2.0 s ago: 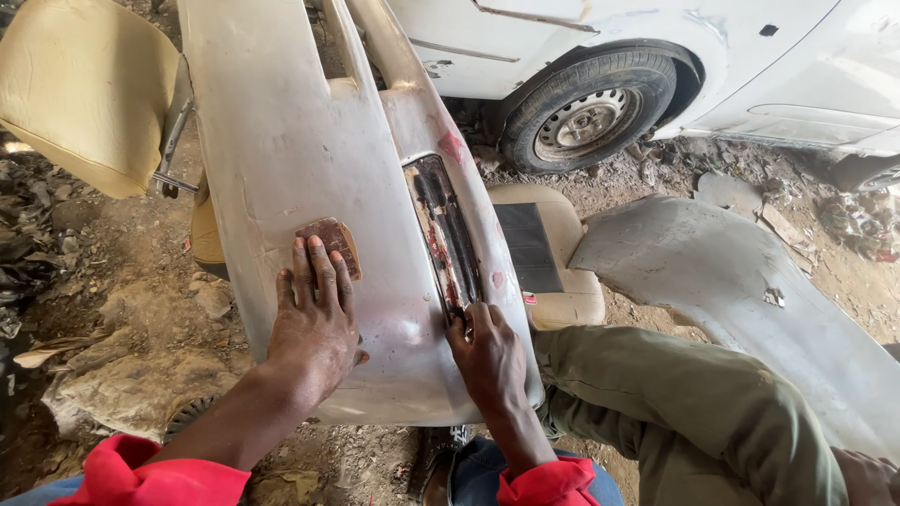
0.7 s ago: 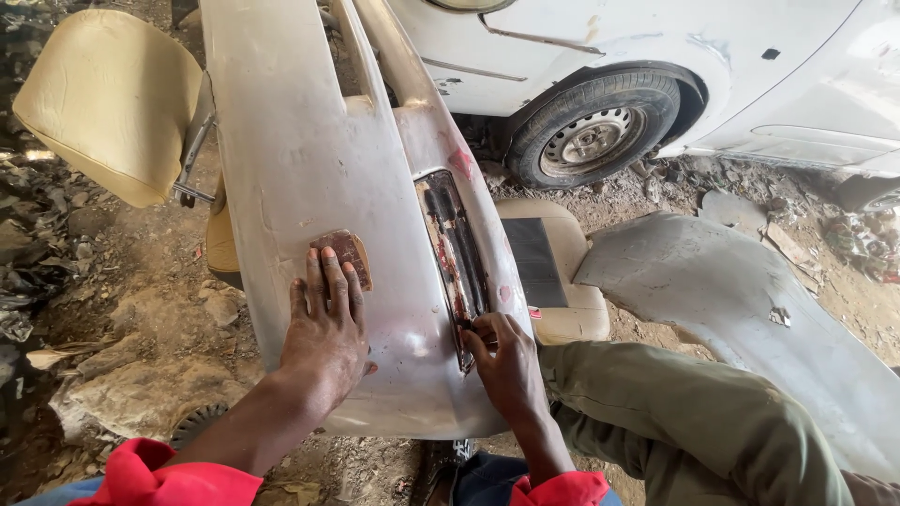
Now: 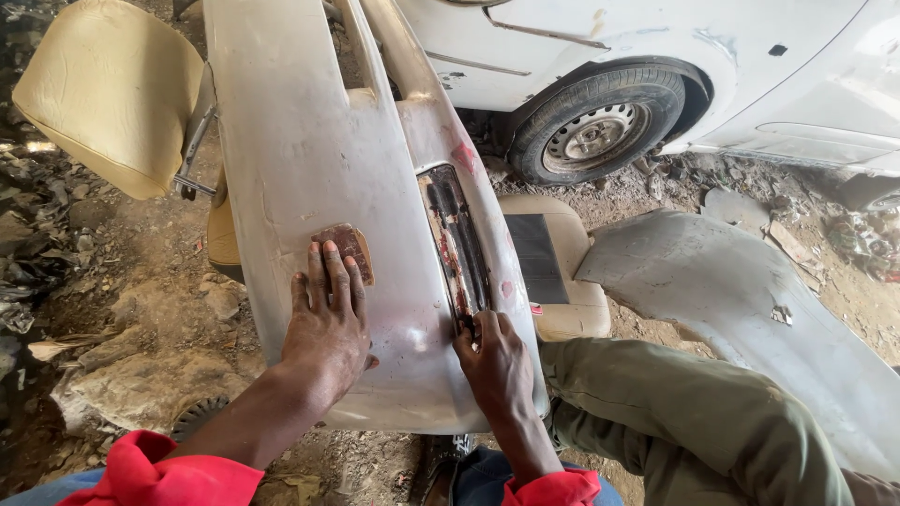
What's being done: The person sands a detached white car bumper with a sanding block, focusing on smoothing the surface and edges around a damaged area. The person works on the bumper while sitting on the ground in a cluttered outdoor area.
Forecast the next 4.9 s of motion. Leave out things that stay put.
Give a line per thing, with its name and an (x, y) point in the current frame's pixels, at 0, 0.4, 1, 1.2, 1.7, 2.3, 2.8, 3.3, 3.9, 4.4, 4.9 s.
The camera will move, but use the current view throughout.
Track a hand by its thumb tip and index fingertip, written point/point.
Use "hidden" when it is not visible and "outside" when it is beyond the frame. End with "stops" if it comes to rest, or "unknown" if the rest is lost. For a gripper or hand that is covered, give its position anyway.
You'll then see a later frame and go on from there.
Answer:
small scraper blade: (472, 333) (475, 324) (492, 261) (450, 219) (440, 210) (446, 206) (445, 208) (443, 207) (448, 206) (453, 199) (434, 200)
right hand: (466, 333)/(476, 328) (485, 332)/(476, 328) (478, 245)/(478, 241) (454, 221)/(462, 211) (448, 212)/(457, 207) (452, 211)/(460, 202) (454, 211)/(457, 204) (449, 209)/(453, 199) (452, 207)/(453, 202) (465, 205)/(457, 194) (440, 201)/(446, 212)

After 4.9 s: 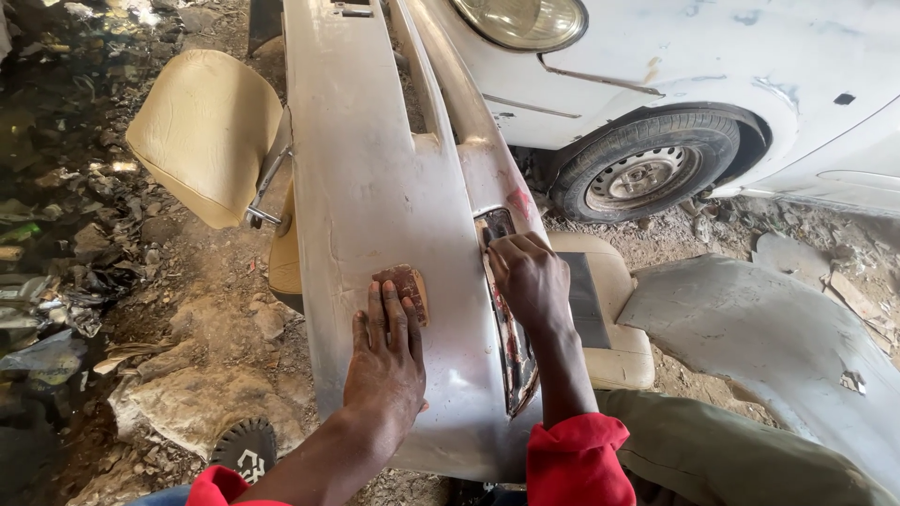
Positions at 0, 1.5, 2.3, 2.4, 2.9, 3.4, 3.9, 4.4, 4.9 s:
right hand: (493, 251)/(499, 262) (495, 252)/(487, 245) (487, 246)/(495, 251) (487, 245)/(497, 260) (503, 241)/(500, 233) (487, 245)/(496, 237) (504, 245)/(506, 246) (486, 248)/(499, 234) (487, 248)/(498, 245)

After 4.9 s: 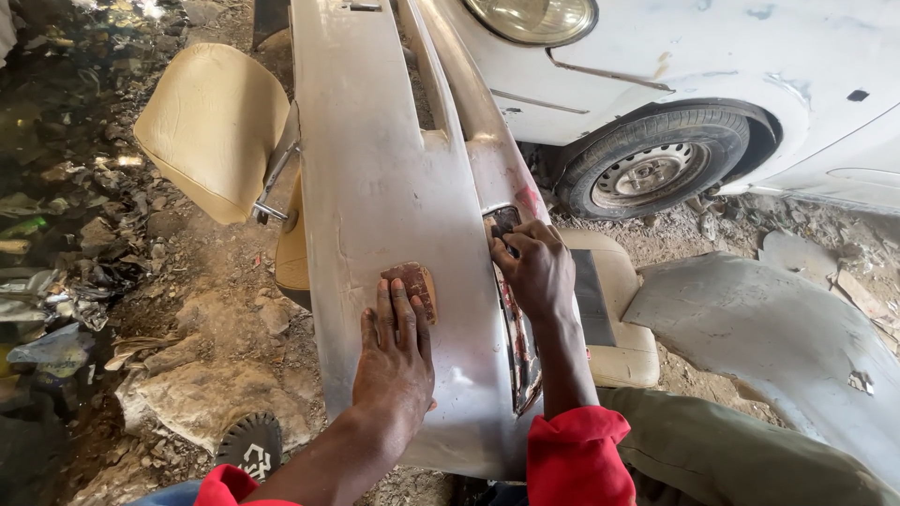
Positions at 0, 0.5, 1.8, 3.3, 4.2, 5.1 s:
white car bumper: (422, 216) (422, 216) (424, 224) (439, 216) (437, 220) (445, 208)
brown sanding block: (408, 292) (407, 293) (421, 359) (444, 342) (475, 372) (503, 318)
left hand: (431, 405)/(420, 303) (430, 407)/(420, 303) (493, 429)/(432, 349) (390, 320)/(379, 276) (363, 303)/(331, 280) (381, 323)/(326, 298)
right hand: (496, 245)/(506, 242) (508, 243)/(497, 220) (533, 386)/(562, 351) (420, 374)/(443, 337) (432, 407)/(460, 353) (453, 361)/(487, 308)

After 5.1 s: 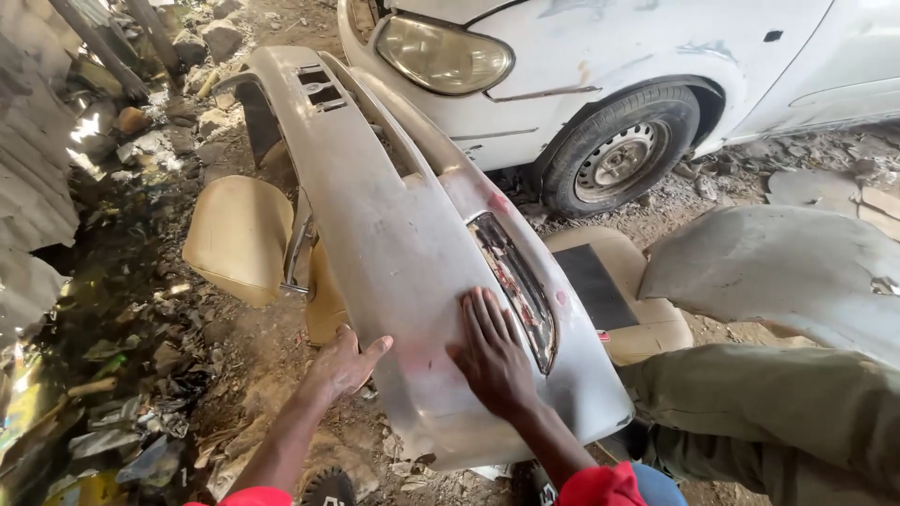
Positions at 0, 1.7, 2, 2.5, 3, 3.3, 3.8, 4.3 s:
white car bumper: (415, 236) (423, 225) (426, 226) (420, 223) (409, 212) (409, 207) (418, 206) (423, 218)
brown sanding block: (478, 305) (456, 295) (450, 295) (437, 285) (417, 259) (418, 275) (429, 287) (420, 304)
left hand: (388, 336)/(346, 332) outside/(482, 503) (427, 378)/(388, 358) (394, 346)/(407, 377) (366, 313)/(384, 337) (371, 311)/(392, 329) (382, 337)/(380, 343) (370, 299)/(373, 322)
right hand: (449, 350)/(464, 301) (451, 327)/(449, 291) (444, 329)/(443, 290) (432, 317)/(429, 280) (411, 290)/(411, 255) (409, 311)/(410, 274) (421, 318)/(420, 287) (417, 337)/(410, 307)

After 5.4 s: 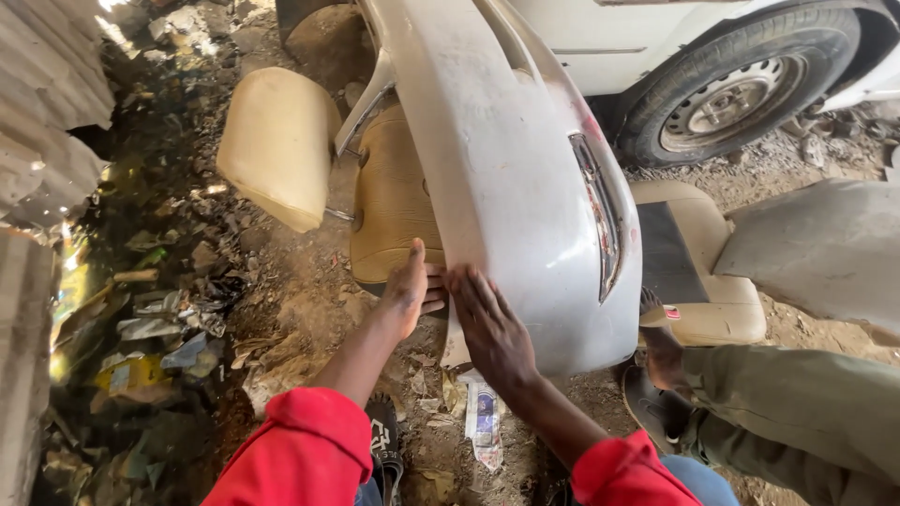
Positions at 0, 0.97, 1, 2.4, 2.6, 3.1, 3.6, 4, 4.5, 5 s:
brown sanding block: (464, 282) (457, 261) (457, 262) (459, 285) (459, 230) (455, 236) (464, 243) (471, 283) (463, 285) (464, 279)
left hand: (415, 234)/(436, 267) (418, 244)/(432, 272) (419, 241)/(434, 270) (424, 243)/(432, 276) (422, 246)/(429, 275) (424, 273)/(421, 276) (426, 280)/(426, 287) (436, 258)/(420, 269) (433, 246)/(421, 265) (427, 246)/(431, 285)
right hand: (472, 312)/(453, 275) (461, 296)/(447, 262) (455, 284)/(445, 250) (469, 316)/(449, 280) (463, 278)/(448, 238) (457, 279)/(446, 238) (458, 274)/(446, 238) (467, 304)/(456, 267) (471, 316)/(455, 280) (473, 322)/(457, 284)

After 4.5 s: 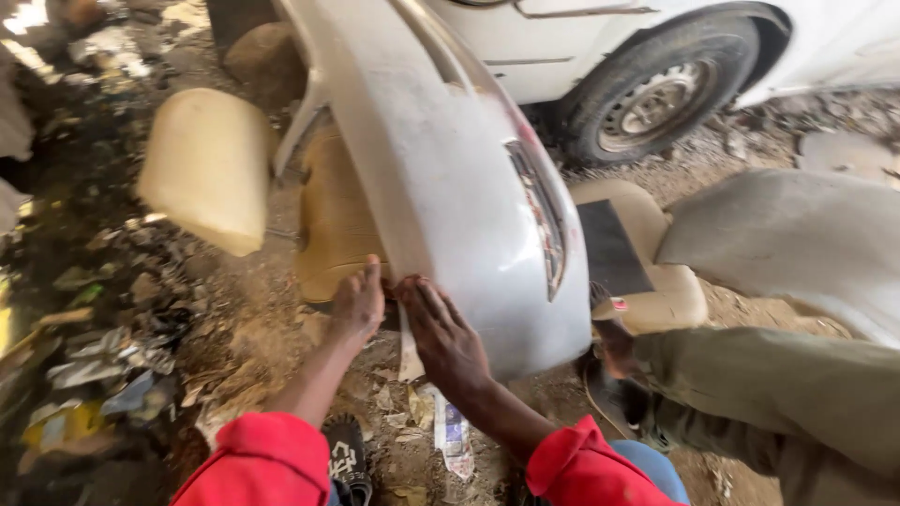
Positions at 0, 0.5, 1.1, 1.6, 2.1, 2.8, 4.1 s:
brown sanding block: (415, 291) (416, 285) (414, 291) (412, 277) (413, 257) (430, 277) (427, 214)
left hand: (384, 255)/(377, 275) (379, 255)/(387, 294) (385, 257)/(389, 283) (378, 245)/(388, 284) (387, 238)/(392, 276) (381, 256)/(385, 281) (487, 412)/(478, 418)
right hand: (425, 322)/(407, 287) (429, 328)/(409, 290) (427, 328)/(408, 294) (432, 325)/(410, 285) (429, 316)/(407, 275) (431, 313)/(422, 280) (424, 245)/(425, 209)

